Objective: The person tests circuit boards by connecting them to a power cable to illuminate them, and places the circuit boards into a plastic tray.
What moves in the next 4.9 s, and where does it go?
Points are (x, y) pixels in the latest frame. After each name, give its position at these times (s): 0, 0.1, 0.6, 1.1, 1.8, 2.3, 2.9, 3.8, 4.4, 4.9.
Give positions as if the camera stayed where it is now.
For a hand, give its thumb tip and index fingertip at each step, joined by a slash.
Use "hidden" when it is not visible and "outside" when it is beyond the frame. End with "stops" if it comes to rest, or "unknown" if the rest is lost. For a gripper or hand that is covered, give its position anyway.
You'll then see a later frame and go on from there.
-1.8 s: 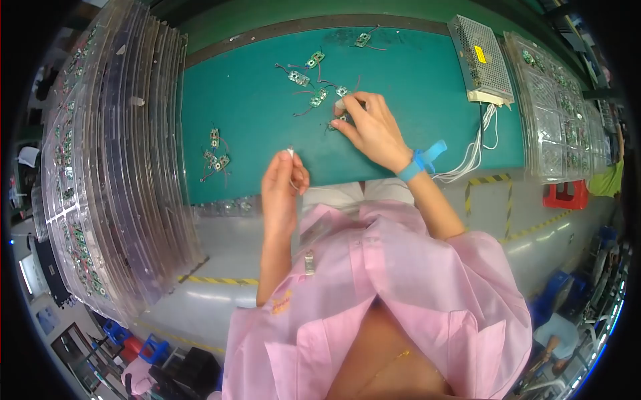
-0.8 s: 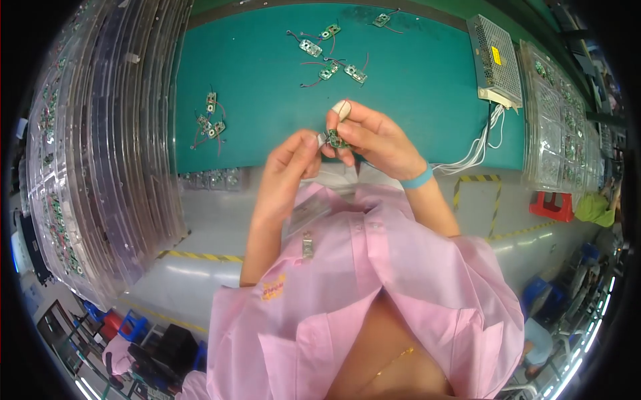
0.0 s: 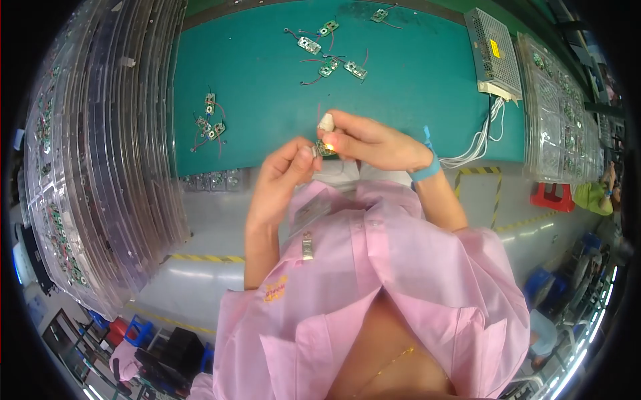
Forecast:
white power cable: (314, 152) (313, 151) (313, 189) (291, 166) (284, 181) (279, 166) (296, 164) (309, 159) (341, 161) (336, 159)
small green circuit board with wires: (325, 148) (328, 144) (317, 143) (307, 151) (287, 97) (216, 133) stops
small green circuit board with wires: (356, 69) (356, 69) (356, 69) (356, 69) (356, 69) (356, 69) (380, 74) (389, 81) (349, 112) (345, 110)
left hand: (307, 150)/(315, 160) (305, 149)/(313, 160) (291, 149)/(301, 170) (276, 162)/(288, 180) (240, 161)/(255, 172) (236, 149)/(254, 160) (266, 140)/(283, 152) (299, 124)/(312, 141) (332, 134)/(336, 133) (330, 138)/(330, 126)
right hand: (330, 135)/(326, 146) (331, 132)/(328, 149) (324, 136)/(339, 174) (305, 148)/(325, 182) (288, 117)/(297, 111) (359, 82)/(363, 62) (381, 85)/(391, 73) (403, 76)/(382, 80) (361, 112)/(339, 106) (359, 112)/(338, 106)

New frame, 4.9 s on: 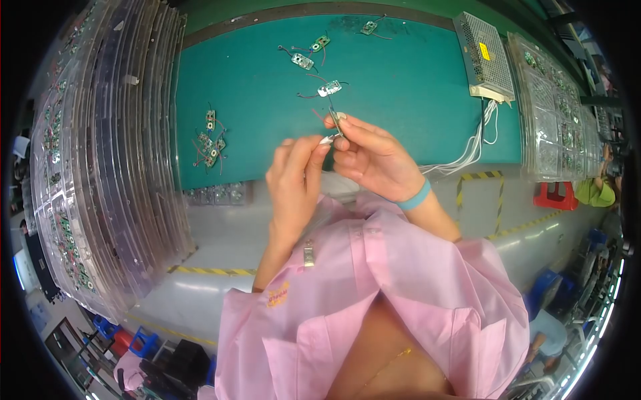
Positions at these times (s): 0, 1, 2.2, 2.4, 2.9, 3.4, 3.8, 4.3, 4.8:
white power cable: (329, 170) (325, 146) (306, 213) (281, 191) (267, 181) (296, 176) (318, 172) (344, 176) (331, 173)
small green circuit board with wires: (337, 123) (335, 134) (350, 74) (249, 121) hidden hidden hidden hidden hidden
small green circuit board with wires: (330, 88) (330, 88) (330, 88) (330, 88) (330, 88) (363, 79) (368, 90) (342, 118) (330, 125)
left hand: (323, 150)/(322, 139) (314, 146)/(323, 160) (263, 182)/(275, 196) (241, 169)/(257, 177) (226, 160)/(244, 170) (269, 144)/(286, 159) (299, 135)/(313, 151) (334, 147)/(333, 140) (321, 149)/(320, 141)
right hand: (347, 124)/(328, 120) (348, 117)/(351, 147) (358, 76)/(357, 98) (266, 107)/(255, 129) (346, 84)/(348, 74) (367, 86)/(361, 85) (375, 91)/(360, 89) (358, 119)/(336, 119) (343, 124)/(324, 129)

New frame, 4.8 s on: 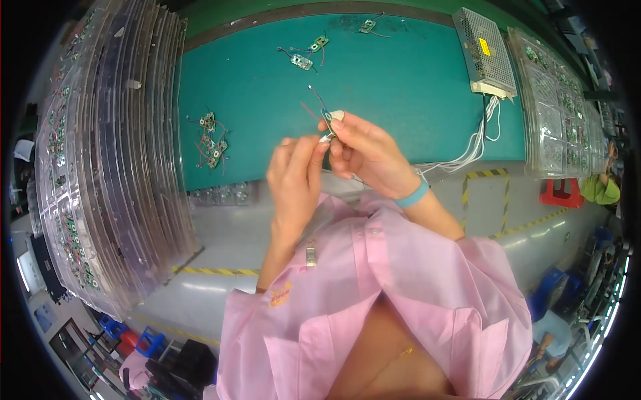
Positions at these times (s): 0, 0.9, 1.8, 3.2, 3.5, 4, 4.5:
white power cable: (330, 172) (304, 149) (311, 206) (296, 177) (330, 172) (339, 173) (321, 173)
small green circuit board with wires: (329, 124) (313, 138) (350, 66) (234, 136) stops
small green circuit board with wires: (301, 62) (301, 62) (301, 62) (345, 76) (340, 103) (332, 120) (318, 126)
left hand: (320, 148)/(319, 140) (292, 146)/(303, 166) (272, 171)/(282, 182) (263, 144)/(279, 155) (302, 139)/(316, 152) (323, 145)/(322, 140) (314, 146)/(313, 142)
right hand: (340, 123)/(322, 129) (319, 127)/(333, 163) (350, 72)/(349, 98) (355, 77)/(347, 85) (349, 102)/(337, 107) (346, 116)/(328, 121) (329, 124)/(313, 134)

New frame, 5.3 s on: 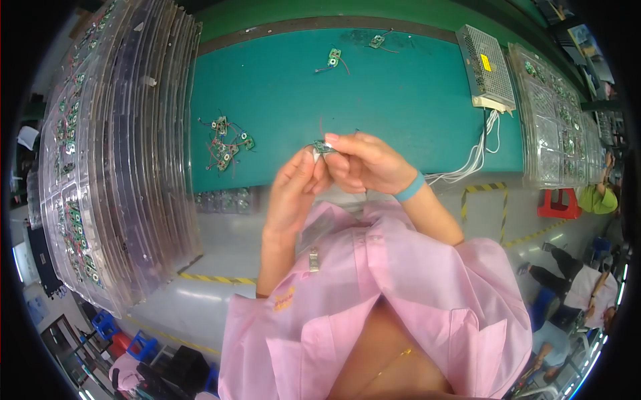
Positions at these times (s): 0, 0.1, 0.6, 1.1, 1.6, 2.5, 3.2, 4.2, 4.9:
white power cable: (317, 156) (315, 155) (309, 188) (301, 187) (311, 182) (342, 164) (332, 167) (322, 160) (322, 164)
small green circuit board with wires: (322, 147) (323, 144) (319, 96) (267, 105) stops
small green circuit board with wires: (335, 57) (335, 57) (335, 57) (334, 58) (333, 97) (353, 164) (340, 165) (329, 154) (331, 156)
left hand: (306, 154)/(317, 172) (304, 154)/(314, 173) (271, 168)/(283, 181) (261, 159)/(276, 170) (276, 153)/(289, 165) (329, 158)/(333, 176) (325, 166)/(329, 177) (311, 156)/(322, 172) (311, 160)/(321, 180)
right hand: (336, 131)/(343, 167) (334, 133)/(343, 167) (326, 98)/(325, 111) (339, 54)/(347, 45) (340, 96)/(333, 100) (358, 156)/(349, 155) (344, 159)/(340, 168) (332, 149)/(331, 167) (337, 142)/(330, 162)

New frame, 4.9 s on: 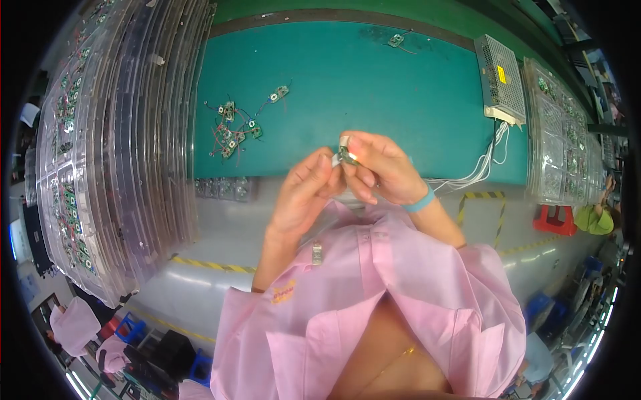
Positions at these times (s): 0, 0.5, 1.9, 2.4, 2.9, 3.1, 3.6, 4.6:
white power cable: (335, 161) (342, 196) (306, 177) (330, 177) (357, 175) (356, 175) (352, 174) (339, 169)
small green circuit board with wires: (346, 154) (349, 131) (320, 76) stops
small green circuit board with wires: (396, 40) (396, 40) (393, 46) (386, 62) (369, 121) (367, 122) (361, 122) (343, 122)
left hand: (325, 156)/(333, 177) (311, 156)/(321, 175) (274, 139)/(285, 157) (299, 138)/(309, 155) (345, 139)/(347, 151) (346, 140)/(349, 150) (343, 139)/(348, 147) (327, 134)/(337, 149)
right hand: (354, 140)/(345, 160) (375, 112)/(364, 123) (396, 47)/(408, 49) (398, 64)/(392, 69) (378, 118)/(363, 118) (378, 121)/(362, 120) (375, 118)/(360, 118) (358, 112)/(349, 140)

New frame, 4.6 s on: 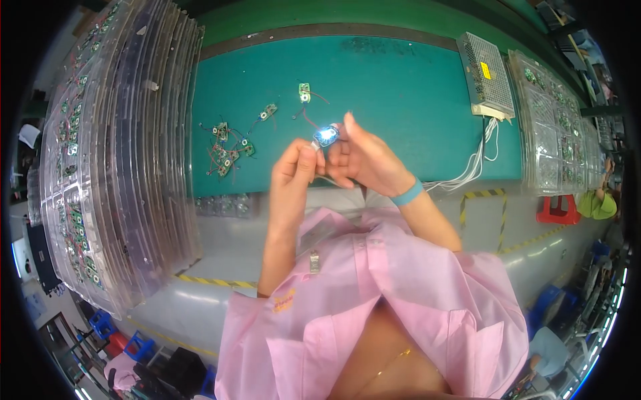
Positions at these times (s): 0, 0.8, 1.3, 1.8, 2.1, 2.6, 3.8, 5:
white power cable: (327, 180) (301, 175) (301, 198) (389, 155) (413, 131) (395, 108) stops
small green circuit board with wires: (304, 92) (304, 92) (304, 92) (304, 92) (304, 92) (304, 92) (307, 90) (274, 85)
small green circuit board with wires: (327, 135) (307, 164) (256, 133) stops
left hand: (311, 148)/(323, 161) (287, 173)/(297, 191) (251, 170)/(268, 188) (218, 170)/(236, 118) outside/(120, 367) outside (120, 374)/(48, 299) (148, 208)/(175, 123)
right hand: (339, 125)/(332, 152) (317, 154)/(329, 187) (299, 131)/(304, 122) (398, 118)/(384, 129) (420, 78)/(429, 71) (344, 113)/(343, 108) (306, 98)/(316, 90) (277, 99)/(283, 87)

